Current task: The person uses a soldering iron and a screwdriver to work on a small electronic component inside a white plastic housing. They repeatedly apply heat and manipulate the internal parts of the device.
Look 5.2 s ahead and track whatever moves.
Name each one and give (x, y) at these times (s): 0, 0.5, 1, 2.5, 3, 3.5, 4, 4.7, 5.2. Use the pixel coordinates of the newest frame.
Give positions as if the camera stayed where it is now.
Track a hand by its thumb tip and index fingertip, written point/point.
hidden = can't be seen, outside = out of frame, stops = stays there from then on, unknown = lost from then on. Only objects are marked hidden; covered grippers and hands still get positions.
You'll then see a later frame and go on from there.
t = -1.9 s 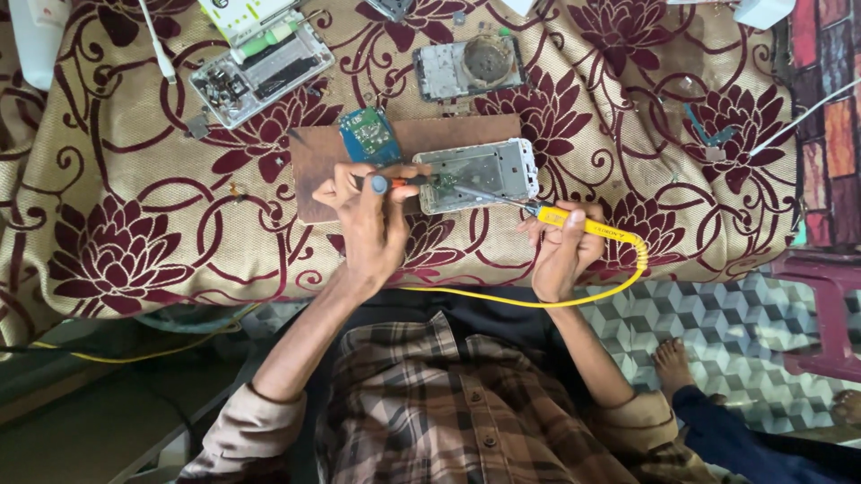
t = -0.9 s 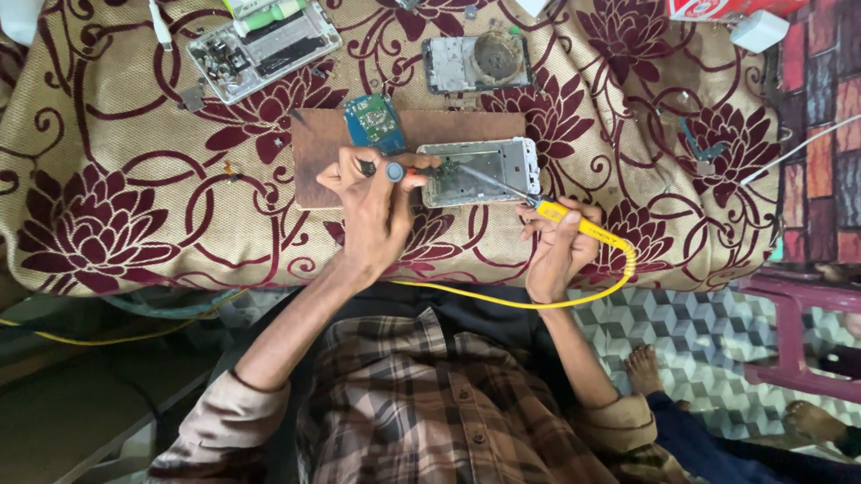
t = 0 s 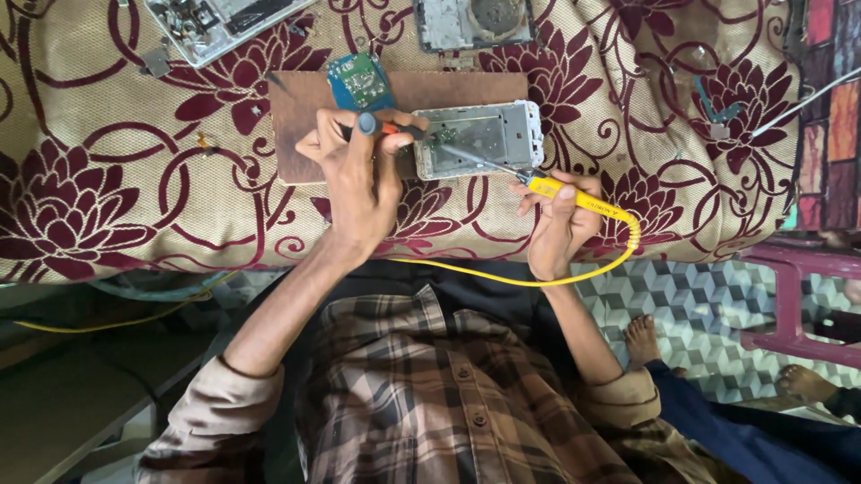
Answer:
left hand: (391, 136)/(404, 126) (392, 137)/(404, 125) (392, 135)/(404, 121) (390, 133)/(403, 118) (398, 132)/(411, 121) (396, 132)/(414, 121) (393, 131)/(405, 117) (394, 127)/(389, 92) (389, 135)/(403, 123)
right hand: (569, 189)/(557, 177) (568, 189)/(557, 178) (567, 191)/(557, 181) (582, 188)/(568, 187) (572, 204)/(565, 195) (584, 199)/(570, 193) stops

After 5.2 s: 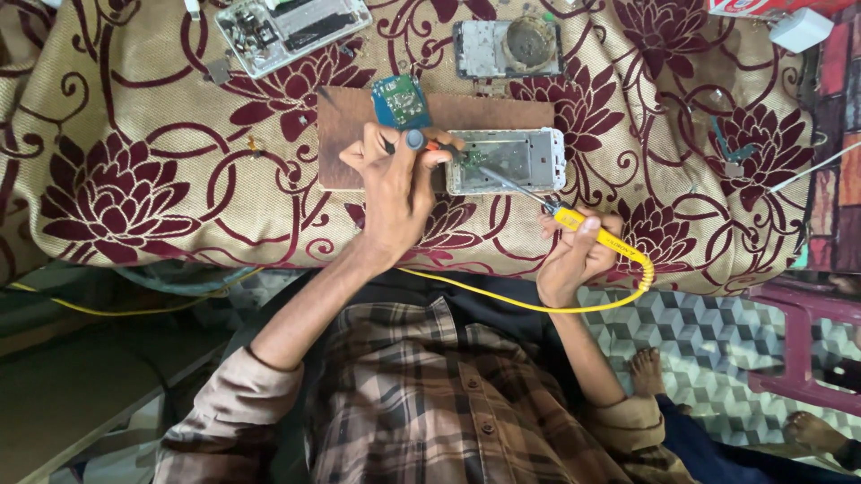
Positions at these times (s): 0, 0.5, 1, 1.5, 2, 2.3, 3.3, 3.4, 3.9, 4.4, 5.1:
yellow soldering iron: (568, 218) (563, 217) (558, 216) (557, 214) (559, 216) (560, 213) (589, 205) (581, 208) (566, 210) stops
orange screwdriver with grey cap: (422, 141) (418, 142) (417, 146) (419, 147) (420, 149) (423, 149) (425, 151) (428, 154) (432, 156) stops
left hand: (425, 153)/(440, 142) (422, 156)/(442, 143) (420, 156)/(441, 145) (423, 155)/(441, 147) (424, 153)/(438, 150) (426, 155)/(441, 150) (426, 157)/(443, 157) (427, 159)/(445, 159) (430, 158)/(449, 160) (431, 160)/(453, 160) (428, 167)/(448, 168)
right hand: (595, 221)/(583, 215) (588, 218)/(576, 213) (578, 211)/(567, 216) (577, 211)/(568, 219) (579, 212)/(574, 217) (578, 210)/(577, 216) (617, 202)/(593, 202) (611, 206)/(589, 201) (591, 209)/(575, 205) stops

